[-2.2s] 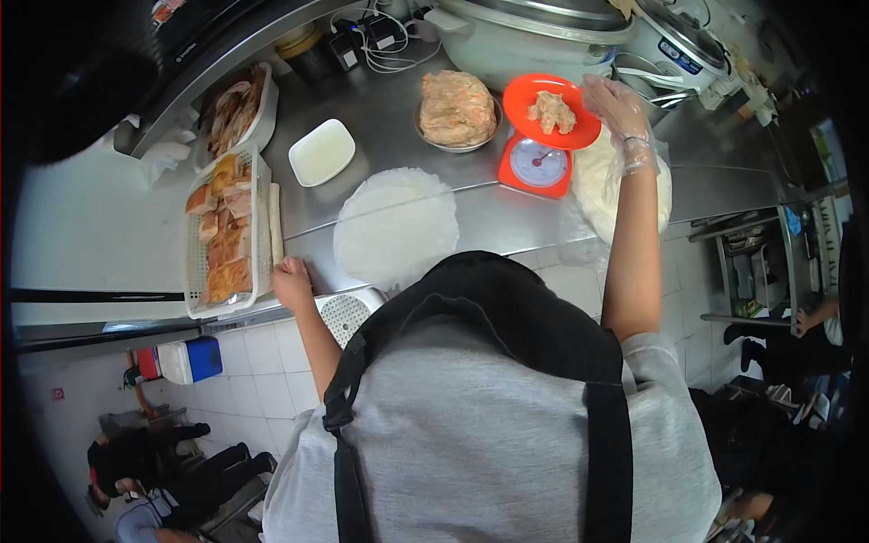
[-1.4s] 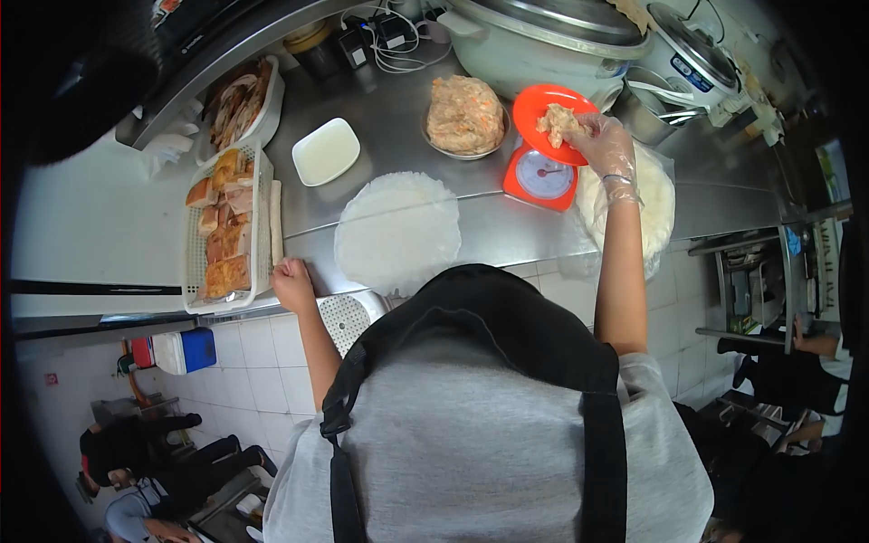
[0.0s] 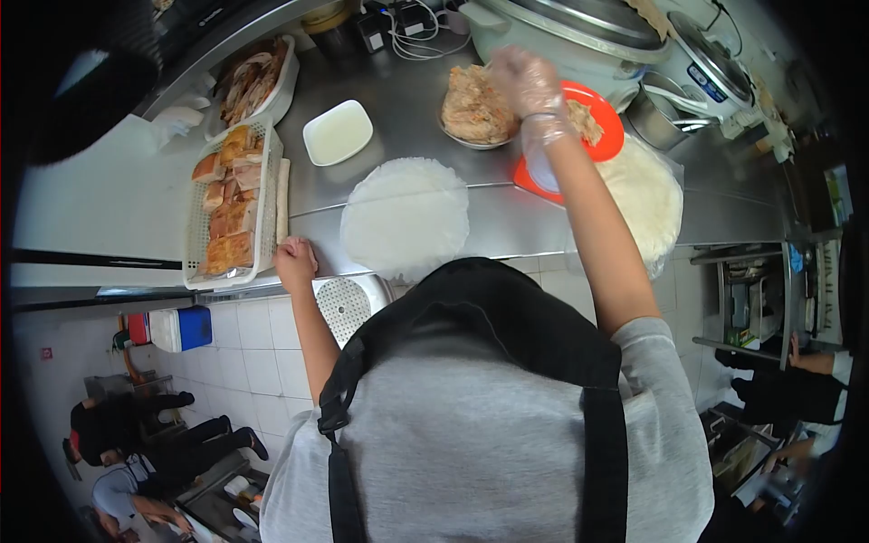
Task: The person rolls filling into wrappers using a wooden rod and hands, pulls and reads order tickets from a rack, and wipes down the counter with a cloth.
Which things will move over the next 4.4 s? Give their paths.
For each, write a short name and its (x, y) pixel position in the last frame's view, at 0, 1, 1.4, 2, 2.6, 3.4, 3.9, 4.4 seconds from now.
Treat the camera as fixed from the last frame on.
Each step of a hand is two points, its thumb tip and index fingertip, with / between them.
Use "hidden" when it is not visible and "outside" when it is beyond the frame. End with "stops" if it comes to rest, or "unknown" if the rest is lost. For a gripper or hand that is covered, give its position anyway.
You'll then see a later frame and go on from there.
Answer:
portion of meat filling: (584, 122) (561, 119) (552, 117) (408, 201) (466, 198) (381, 214) (370, 216) (360, 218)
left hand: (302, 239)/(293, 250) (298, 236)/(294, 253) (264, 239)/(258, 222) (354, 265)/(351, 248) (349, 254)/(354, 235) (161, 479)/(169, 470) (370, 233)/(368, 215) (367, 222)/(364, 210)
right hand: (494, 65)/(493, 57) (555, 119)/(571, 95) (571, 94)/(552, 83) (403, 184)/(406, 172) (488, 171)/(460, 168) (379, 223)/(378, 201) (377, 228)/(379, 210) (372, 229)/(360, 210)

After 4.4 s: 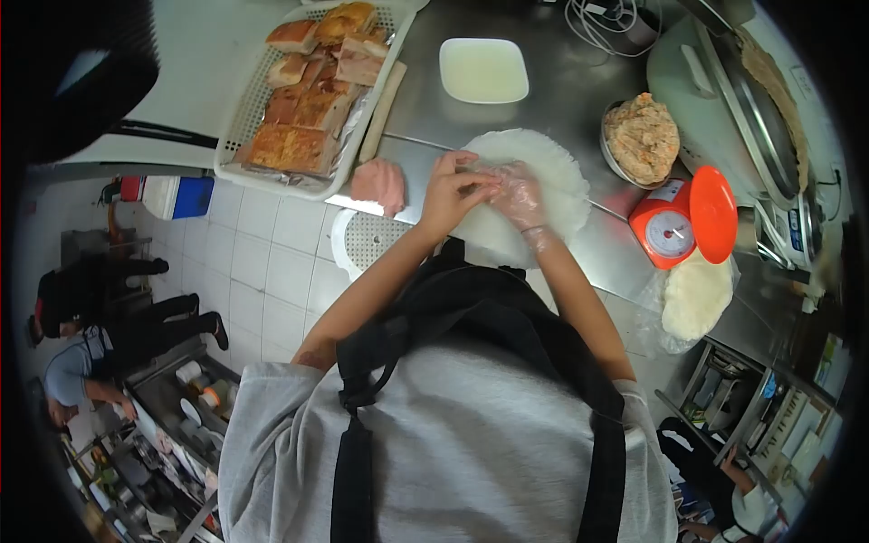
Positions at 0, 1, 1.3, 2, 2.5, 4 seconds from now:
portion of meat filling: (481, 181) (475, 173) (489, 181) (505, 189) (500, 187) (542, 201)
left hand: (492, 193)/(495, 178) (471, 181)/(481, 161) (468, 184)/(480, 165) (473, 189)/(481, 172) (489, 200)/(501, 176) (537, 205)/(542, 188)
right hand: (483, 195)/(479, 170) (468, 186)/(478, 170) (482, 185)/(487, 167) (511, 203)/(518, 177) (505, 194)/(514, 176) (543, 212)/(553, 191)

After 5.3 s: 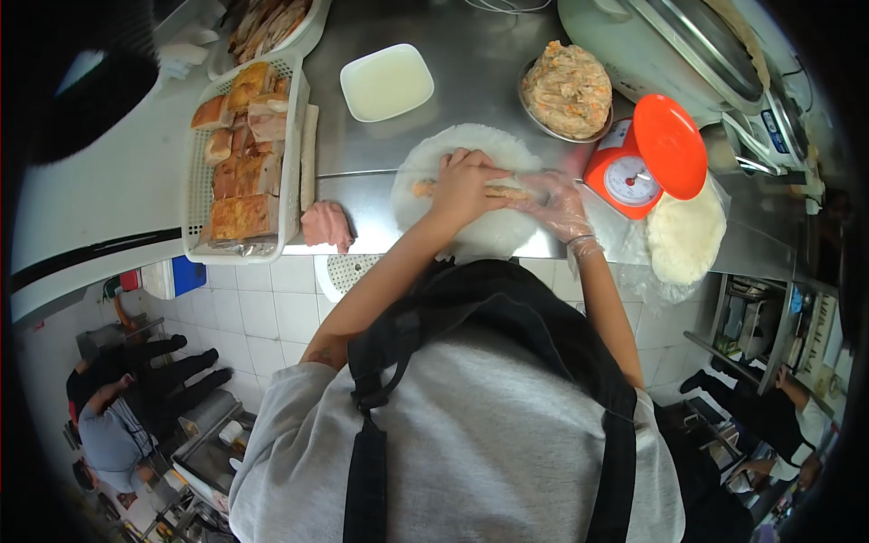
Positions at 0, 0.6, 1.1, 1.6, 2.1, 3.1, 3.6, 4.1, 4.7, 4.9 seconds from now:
portion of meat filling: (486, 191) (491, 194) (480, 192) (485, 191) (481, 192) (452, 189) stops
pink cloth: (326, 225) (326, 225) (326, 225) (326, 225) (326, 225) (330, 220) (332, 214) (337, 217) (343, 216) (347, 214)
left hand: (505, 194)/(506, 183) (507, 206)/(508, 189) (518, 199)/(520, 185) (484, 200)/(484, 184) (466, 202)/(467, 185) (340, 228)/(319, 220) (335, 212)/(325, 208) (345, 223)/(335, 224) (350, 219)/(336, 213) (352, 218)/(338, 211)
right hand: (519, 204)/(526, 185) (529, 207)/(532, 186) (539, 202)/(543, 181) (500, 205)/(497, 185) (498, 210)/(503, 175) (453, 201)/(455, 180) (419, 199)/(419, 181) (409, 194)/(415, 172) stops

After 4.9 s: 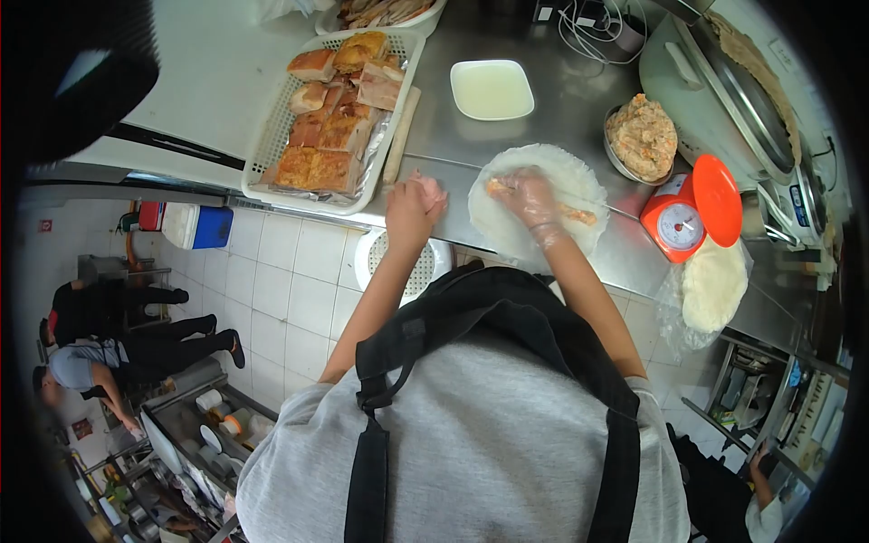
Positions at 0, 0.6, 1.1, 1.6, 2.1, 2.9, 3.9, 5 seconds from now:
portion of meat filling: (536, 201) (556, 209) (545, 203) (532, 198) (532, 201) (540, 205) (544, 204) (552, 207)
pink cloth: (429, 195) (427, 198) (413, 203) stops
left hand: (434, 200)/(423, 189) (430, 191)/(419, 181) (404, 206)/(396, 198) outside/(590, 540) outside outside (454, 278)/(452, 273) (443, 245)/(453, 220)
right hand: (493, 196)/(499, 180) (488, 190)/(493, 176) (494, 195)/(499, 180) (515, 200)/(525, 194) (524, 210)/(533, 194) (543, 215)/(546, 200) (553, 211)/(557, 198) (509, 207)/(512, 193)

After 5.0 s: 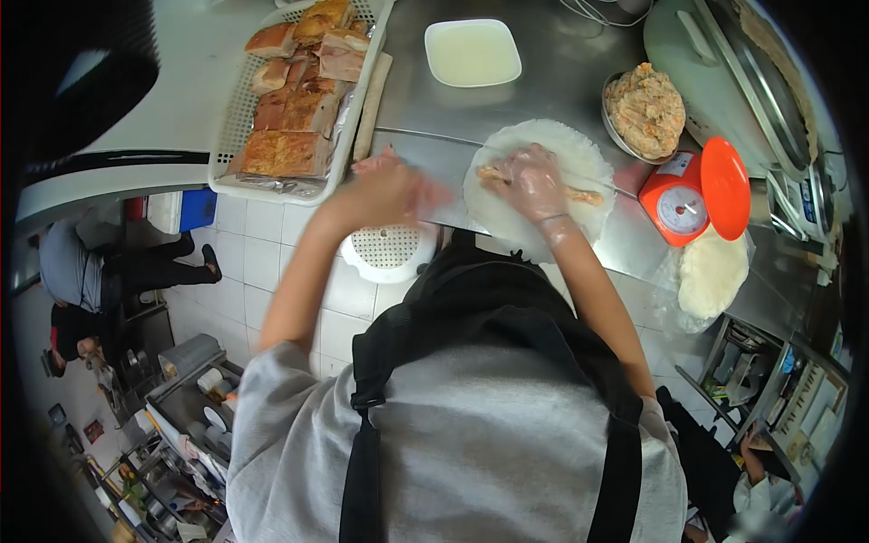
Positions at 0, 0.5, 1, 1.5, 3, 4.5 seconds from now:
portion of meat filling: (540, 185) (531, 182) (512, 179) (522, 183) (529, 185) (529, 187)
left hand: (417, 234)/(427, 205) (500, 199)/(509, 155) (463, 188)/(487, 148) (465, 185)/(488, 145) (564, 215)/(572, 196) (476, 177)/(478, 161)
right hand: (492, 185)/(496, 169) (544, 193)/(547, 178) (533, 198)/(542, 186) (552, 206)/(557, 187) (583, 217)/(589, 202) (573, 225)/(589, 195)

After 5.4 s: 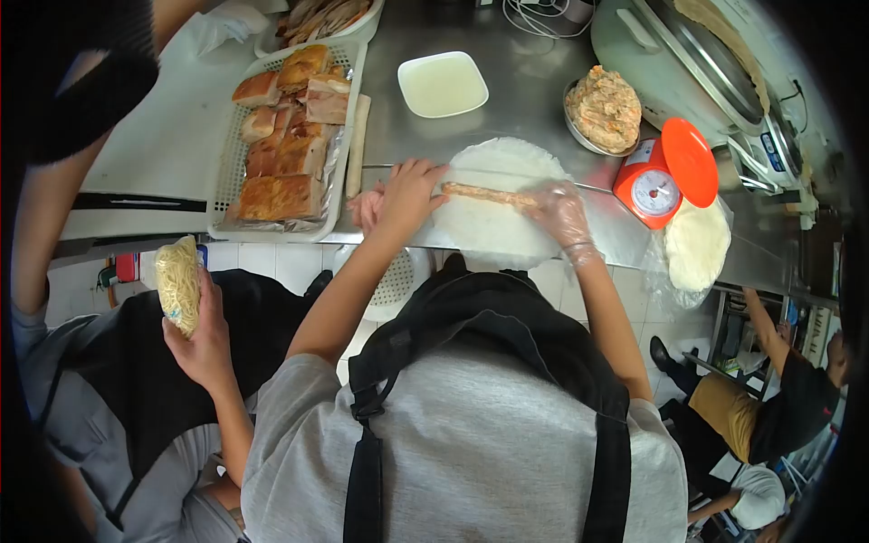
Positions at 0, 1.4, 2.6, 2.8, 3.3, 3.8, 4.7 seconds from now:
round spring roll wrapper: (500, 200) (527, 178) (527, 187) (529, 189) (534, 189) (527, 192) (519, 194)
left hand: (445, 197)/(450, 175) (498, 177)/(499, 165) (478, 200)/(518, 154) (481, 201)/(521, 157) (501, 185)/(519, 157) (503, 206)/(525, 160) (508, 210)/(534, 169)
right hand: (527, 211)/(529, 194) (581, 172)/(588, 160) (478, 216)/(472, 194) (508, 217)/(500, 198) (499, 218)/(490, 199) (517, 229)/(511, 208) (535, 240)/(535, 221)

